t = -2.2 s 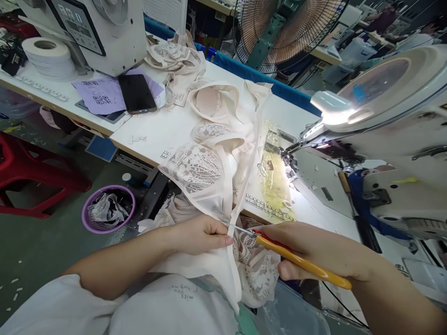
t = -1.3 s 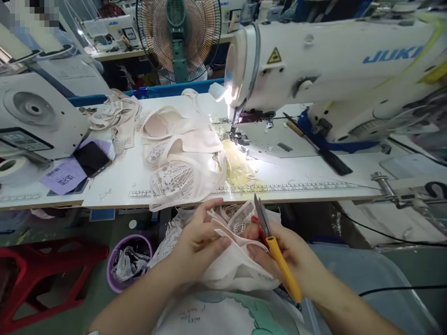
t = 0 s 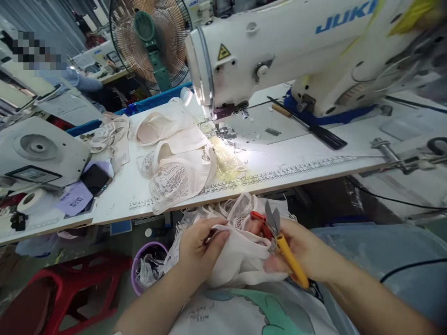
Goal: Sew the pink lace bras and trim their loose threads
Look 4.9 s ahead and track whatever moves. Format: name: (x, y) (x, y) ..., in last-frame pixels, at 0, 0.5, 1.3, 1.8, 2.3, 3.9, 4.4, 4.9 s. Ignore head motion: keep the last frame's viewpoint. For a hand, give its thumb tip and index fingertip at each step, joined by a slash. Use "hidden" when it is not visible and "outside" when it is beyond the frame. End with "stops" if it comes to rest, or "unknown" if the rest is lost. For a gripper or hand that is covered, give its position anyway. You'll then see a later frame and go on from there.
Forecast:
scissors with orange and red handles: (279, 240) (284, 238) (261, 246) (255, 240) (252, 239) (267, 237) (335, 231) (297, 179)
pale pink lace bra: (237, 256) (243, 250) (231, 255) (216, 255) (212, 252) (212, 253) (227, 236) (229, 236)
left hand: (222, 231)/(227, 224) (227, 228)/(217, 203) (216, 234)/(221, 226) (221, 229)/(219, 234) (213, 226)/(214, 229) (211, 220)/(210, 222) (199, 243)/(199, 213) unknown
right hand: (259, 260)/(256, 239) (259, 234)/(266, 239) (245, 243)/(253, 245) (233, 247)/(240, 234) (233, 241)/(244, 238) (239, 243)/(242, 233) (253, 232)/(263, 230) unknown

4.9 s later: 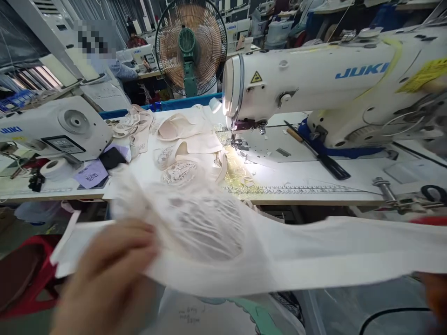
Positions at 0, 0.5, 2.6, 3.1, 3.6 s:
scissors with orange and red handles: (301, 196) (290, 178) (304, 246) (287, 228) (261, 220)
pale pink lace bra: (187, 163) (193, 170) (216, 244) (209, 246) (200, 249)

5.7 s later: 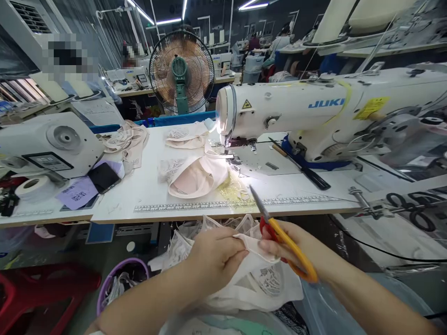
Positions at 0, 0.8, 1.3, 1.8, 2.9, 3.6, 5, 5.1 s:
scissors with orange and red handles: (277, 233) (276, 240) (280, 240) (283, 245) hidden (290, 280) (276, 265) (276, 264)
pale pink lace bra: (248, 270) (238, 264) (238, 261) (241, 266) (229, 270) (232, 267) (225, 267) (224, 267)
left hand: (244, 247)/(247, 259) (230, 234)/(231, 236) (235, 227)/(228, 224) (237, 229)/(230, 233) (245, 240)/(242, 245) (245, 236)/(235, 244) (241, 235)/(234, 241) (238, 234)/(232, 241)
right hand: (258, 243)/(269, 244) (260, 251)/(259, 241) (255, 235)/(260, 243) (258, 244)/(264, 250) unknown

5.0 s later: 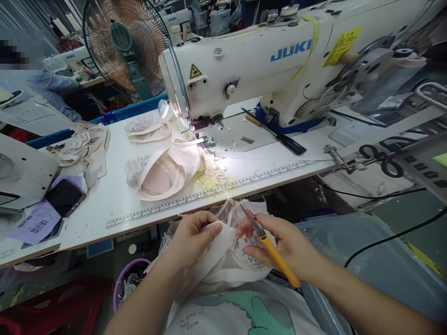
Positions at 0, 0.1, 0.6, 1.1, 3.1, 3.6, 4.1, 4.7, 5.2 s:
scissors with orange and red handles: (261, 245) (260, 244) (255, 240) (249, 224) (172, 149) (210, 183) (303, 264) (277, 255) (266, 232)
pale pink lace bra: (218, 253) (217, 253) (215, 252) (220, 245) (214, 227) hidden hidden hidden hidden
pale pink lace bra: (166, 171) (166, 171) (166, 171) (166, 171) (165, 187) (176, 221) (199, 293) (196, 296) (199, 290)
left hand: (223, 224)/(219, 230) (221, 224)/(217, 231) (217, 227)/(213, 233) (219, 252)/(211, 232) (156, 189)/(159, 180) unknown

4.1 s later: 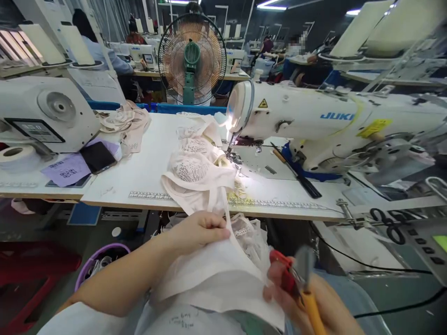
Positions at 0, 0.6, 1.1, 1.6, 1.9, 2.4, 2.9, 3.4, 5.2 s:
scissors with orange and red handles: (302, 288) (284, 271) (272, 250) (262, 232) (243, 234) (270, 244) (265, 259) (252, 265) (284, 287)
pale pink lace bra: (213, 274) (212, 274) (210, 273) (213, 256) (233, 255) (249, 250) (238, 251) (258, 257) (244, 254)
left hand: (232, 236)/(225, 246) (229, 258)/(211, 269) (227, 260)/(211, 269) (220, 249)/(218, 262) (223, 253)/(232, 255) (216, 243)/(229, 237) (219, 236)/(215, 231) (235, 253)/(243, 245) (238, 236)/(227, 243)
right hand: (266, 281)/(270, 291) (266, 285)/(262, 288) (265, 269)/(269, 263) (247, 248)/(251, 243) (227, 252)/(237, 247) (251, 260)/(242, 242) (242, 250)/(243, 254) (234, 251)/(243, 261) (268, 299)/(283, 295)

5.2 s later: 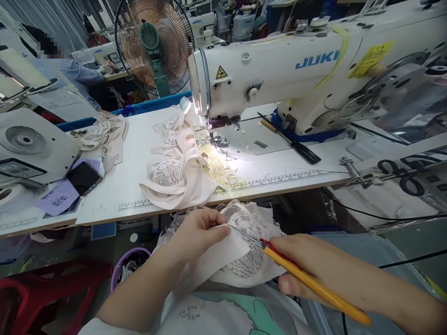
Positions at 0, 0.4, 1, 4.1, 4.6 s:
scissors with orange and red handles: (290, 266) (279, 260) (259, 249) (192, 160) hidden
pale pink lace bra: (223, 253) (224, 254) (209, 255) (211, 239) hidden
pale pink lace bra: (176, 179) (176, 179) (176, 179) (185, 188) (178, 241)
left hand: (232, 227)/(223, 235) (233, 229)/(223, 236) (214, 227)/(213, 229) (180, 205)/(168, 181) (128, 251)/(136, 241)

